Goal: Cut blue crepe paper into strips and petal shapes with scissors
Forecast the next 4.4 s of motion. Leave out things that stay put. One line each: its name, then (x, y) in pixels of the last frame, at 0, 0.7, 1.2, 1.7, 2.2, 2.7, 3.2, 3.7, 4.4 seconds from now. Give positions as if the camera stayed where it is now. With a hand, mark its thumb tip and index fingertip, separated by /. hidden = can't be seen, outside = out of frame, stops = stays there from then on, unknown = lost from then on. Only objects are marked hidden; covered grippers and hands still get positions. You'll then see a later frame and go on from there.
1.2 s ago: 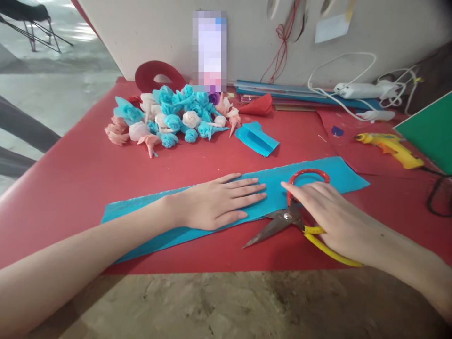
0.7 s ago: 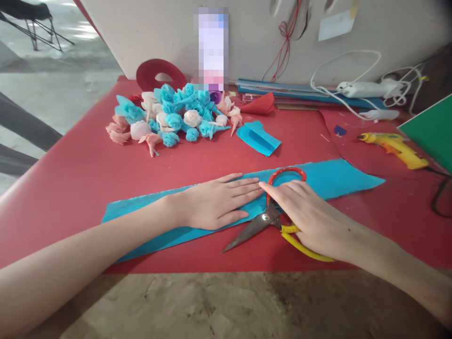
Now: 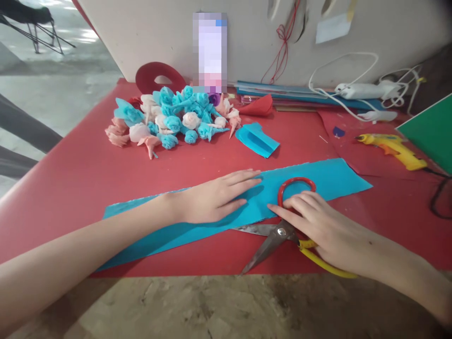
scissors with red and yellow handles: (285, 232) (282, 232) (286, 232) (295, 215) (289, 217) (271, 217) (278, 227) (267, 222) (269, 234)
long blue crepe paper strip: (247, 205) (255, 197) (259, 192) (248, 204) (240, 206) (236, 209) (240, 209) stops
left hand: (247, 201)/(263, 182) (302, 170)/(299, 173) (315, 170)/(306, 169) (265, 173)/(279, 185) (238, 209)/(260, 200) stops
right hand: (306, 227)/(270, 208) (298, 233)/(267, 208) (305, 228)/(271, 206) (323, 212)/(281, 197) (319, 213)/(276, 195) (301, 212)/(259, 193) (308, 218)/(264, 197) (298, 216)/(257, 193) (293, 225)/(256, 200)

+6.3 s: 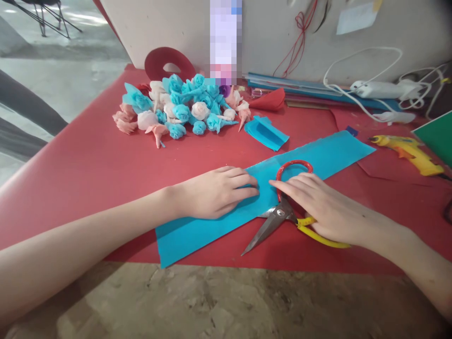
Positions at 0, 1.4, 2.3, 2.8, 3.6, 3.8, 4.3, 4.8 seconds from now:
scissors with red and yellow handles: (283, 212) (267, 221) (256, 228) (270, 242) (302, 233) (303, 232) (305, 233) (306, 231)
long blue crepe paper strip: (272, 176) (271, 177) (272, 173) (272, 175) (295, 170) stops
right hand: (313, 206)/(269, 187) (294, 212)/(256, 188) (281, 221)/(253, 209) (293, 235)/(267, 231) (326, 225)/(281, 211) (330, 228)/(283, 209) (337, 230)/(285, 209) (333, 226)/(285, 206)

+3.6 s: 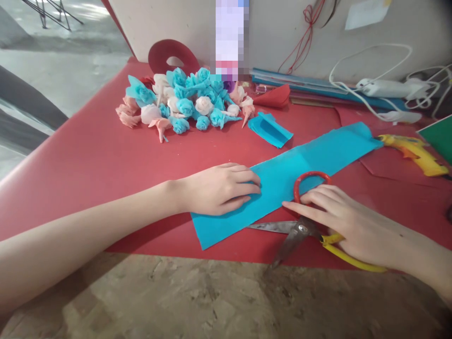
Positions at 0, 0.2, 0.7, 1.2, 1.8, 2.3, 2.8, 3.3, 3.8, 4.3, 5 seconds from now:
scissors with red and yellow handles: (304, 230) (305, 229) (307, 230) (308, 228) (289, 225) (268, 227) (268, 235) (268, 246) (267, 245) (267, 244) (252, 240)
right hand: (328, 222)/(283, 207) (333, 225)/(286, 205) (339, 228)/(288, 205) (335, 224)/(288, 203) (316, 219)/(275, 199) (291, 221)/(270, 218) (297, 234)/(273, 229) (300, 244)/(270, 238) (299, 245)/(262, 228) (298, 243)/(262, 226) (277, 236)/(249, 224)

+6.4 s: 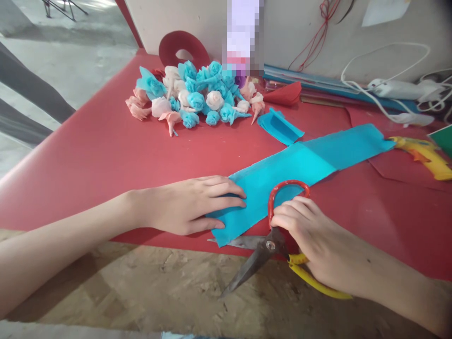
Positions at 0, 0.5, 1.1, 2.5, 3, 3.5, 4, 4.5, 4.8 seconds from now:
scissors with red and yellow handles: (273, 245) (296, 255) (329, 219) (326, 126) (341, 122) stops
long blue crepe paper strip: (312, 164) (313, 162) (297, 164) (237, 203) stops
folded blue crepe paper stack: (281, 127) (281, 127) (281, 127) (281, 127) (276, 125) (277, 123) (296, 113) (282, 115) (279, 127)
blue petal-shaped paper piece: hidden hidden hidden hidden hidden hidden (282, 123) (284, 134) (286, 137)
left hand: (225, 225)/(246, 210) (224, 224)/(247, 211) (223, 200)/(247, 188) (219, 198)/(240, 189) unknown
right hand: (302, 242)/(270, 230) (335, 256)/(290, 239) (351, 226)/(323, 193) (319, 131)/(324, 128) (277, 142)/(281, 131) (283, 142)/(285, 133) (296, 129)/(299, 126) (293, 125)/(287, 119) (299, 131)/(282, 125)

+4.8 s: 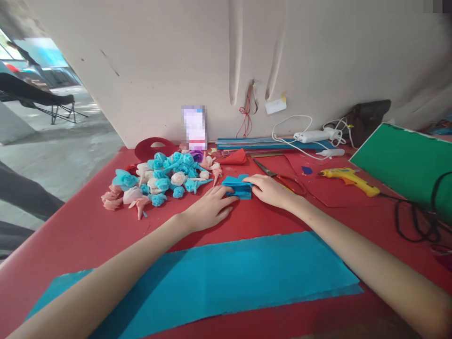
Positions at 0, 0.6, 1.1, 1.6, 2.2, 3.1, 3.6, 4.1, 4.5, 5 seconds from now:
long blue crepe paper strip: (206, 280) (206, 280) (206, 280) (206, 280) (138, 291) (170, 291) (170, 290) (170, 284) (170, 283) (173, 280)
blue petal-shaped paper piece: (242, 195) (242, 199) (241, 195) (228, 211) (272, 222) (273, 227) stops
left hand: (232, 207)/(240, 202) (228, 205)/(238, 196) (234, 209)/(241, 207) (223, 246)/(237, 244) (182, 299)/(213, 295) (251, 323)/(261, 309) (250, 322)/(260, 308) (251, 319)/(262, 315) (238, 302)/(258, 309) (234, 306)/(248, 328)
right hand: (253, 186)/(240, 184) (245, 191)/(240, 188) (244, 184)/(246, 182) (248, 200)/(229, 192) (301, 229)/(273, 227) (313, 248)/(306, 254) (321, 280)/(338, 304) (319, 292)/(320, 301) (288, 311)/(281, 317) (268, 314)/(260, 326)

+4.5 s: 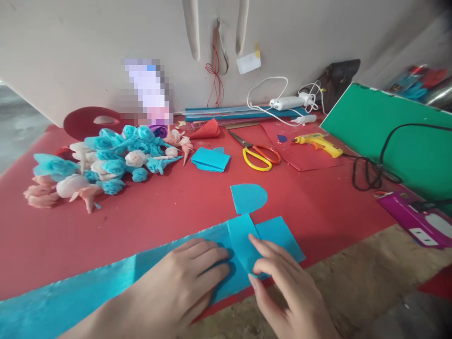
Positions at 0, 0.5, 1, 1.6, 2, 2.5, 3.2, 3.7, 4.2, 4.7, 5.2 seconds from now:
long blue crepe paper strip: (131, 278) (135, 273) (137, 269) (136, 273) (137, 271) (137, 270) (135, 273) stops
left hand: (213, 275)/(234, 276) (210, 280)/(225, 295) (207, 279)/(219, 287) (200, 269)/(229, 252) (205, 270)/(229, 258) (203, 272)/(227, 257) stops
right hand: (261, 272)/(254, 279) (242, 279)/(234, 293) (234, 280)/(227, 291) (235, 291)/(222, 280) (275, 260)/(258, 245) (271, 268)/(245, 243) (264, 279)/(240, 249) (278, 273)/(249, 260) (296, 290)/(262, 284) (279, 277)/(250, 259) (271, 271)/(253, 255)

